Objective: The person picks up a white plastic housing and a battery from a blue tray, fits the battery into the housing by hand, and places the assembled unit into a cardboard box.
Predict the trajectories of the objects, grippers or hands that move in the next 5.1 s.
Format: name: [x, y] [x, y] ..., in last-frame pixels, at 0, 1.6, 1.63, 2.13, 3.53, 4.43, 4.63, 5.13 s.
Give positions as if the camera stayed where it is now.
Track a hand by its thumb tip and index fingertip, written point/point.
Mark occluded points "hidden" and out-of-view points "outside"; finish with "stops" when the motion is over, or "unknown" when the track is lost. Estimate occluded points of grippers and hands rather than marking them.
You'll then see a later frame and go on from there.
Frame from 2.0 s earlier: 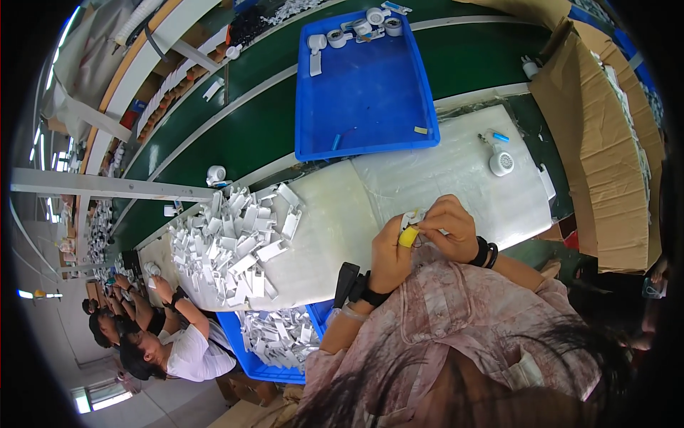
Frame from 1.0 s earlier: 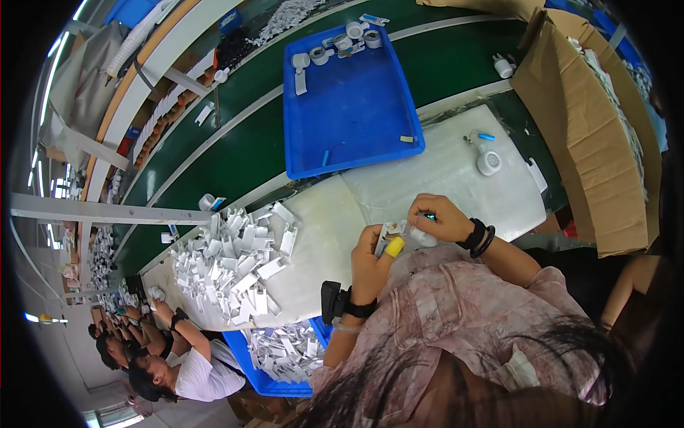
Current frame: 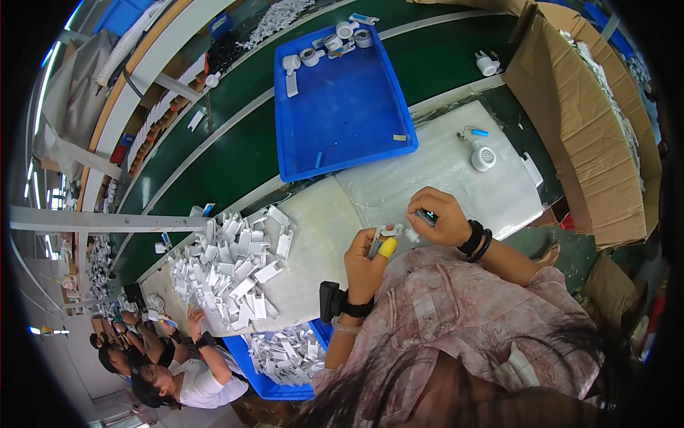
white plastic housing with blue battery: [402, 231] [214, 101] [186, 190] stops
white plastic housing with blue battery: [487, 64] [487, 64] [487, 64] [487, 64] [390, 234] [370, 226] [372, 225] [381, 226]
left hand: [390, 242]/[386, 232] [249, 177]/[244, 176] [248, 181]/[243, 181] [264, 208]/[261, 203] [387, 225]/[378, 195] [385, 225]/[381, 203] [386, 225]/[387, 206] [394, 233]/[396, 208]
right hand: [412, 217]/[413, 213] [445, 154]/[444, 151] [445, 151]/[444, 148] [480, 65]/[487, 67] [418, 219]/[411, 227] [409, 217]/[408, 211] [410, 222]/[409, 216] [409, 225]/[407, 221]

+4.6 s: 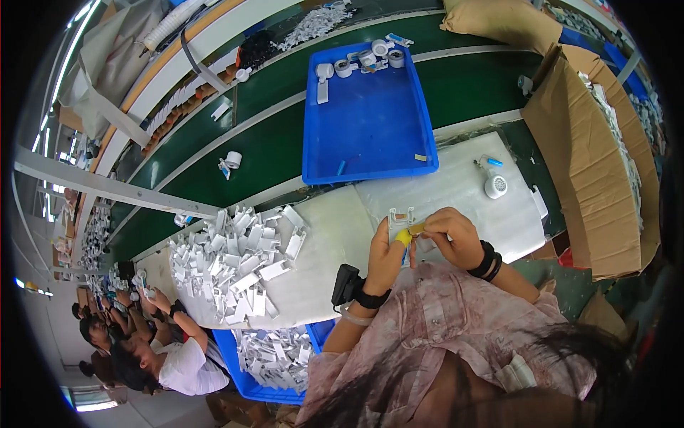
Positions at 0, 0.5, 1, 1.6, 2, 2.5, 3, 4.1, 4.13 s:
white plastic housing with blue battery: [408, 225] [415, 227] [415, 230] [412, 231] [416, 231] stops
left hand: [404, 235]/[407, 217] [412, 243]/[416, 221] [413, 244]/[418, 226] [410, 238]/[413, 229] [407, 238]/[416, 227] [411, 241]/[409, 230] stops
right hand: [428, 234]/[428, 228] [427, 237]/[427, 232] [427, 237]/[426, 233] [422, 238]/[422, 233] [426, 222]/[418, 208] [432, 220]/[432, 211] [430, 224]/[431, 211] stops

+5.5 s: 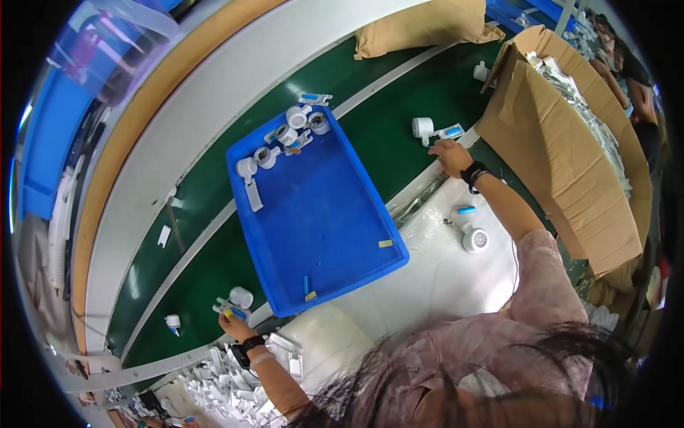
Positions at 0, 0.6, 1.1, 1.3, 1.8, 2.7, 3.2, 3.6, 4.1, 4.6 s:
white plastic housing with blue battery: [236, 303] [255, 300] [253, 379] stops
white plastic housing with blue battery: [432, 131] [435, 170] [404, 308] [400, 329] [416, 358] [403, 354] [410, 359] stops
left hand: [226, 308]/[223, 306] [262, 315]/[255, 306] [415, 319]/[393, 299] [404, 340]/[397, 321] [396, 354]/[397, 339] [402, 364]/[396, 342] [411, 370]/[410, 350] [412, 369]/[414, 352] [415, 366]/[408, 347] [412, 361]/[408, 351]
right hand: [441, 160]/[433, 154] [433, 154]/[429, 152] [419, 294]/[407, 289] [417, 319]/[404, 313] [430, 359]/[427, 358] [423, 354]/[421, 353] [422, 361]/[423, 361] unknown

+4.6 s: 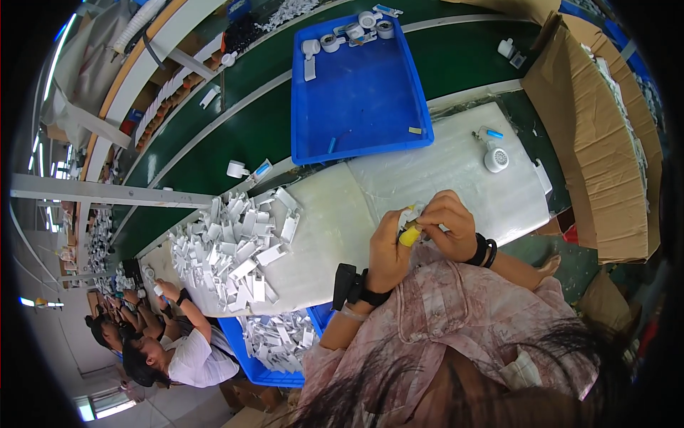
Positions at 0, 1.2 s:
left hand: [412, 225]/[410, 214] [427, 238]/[413, 207]

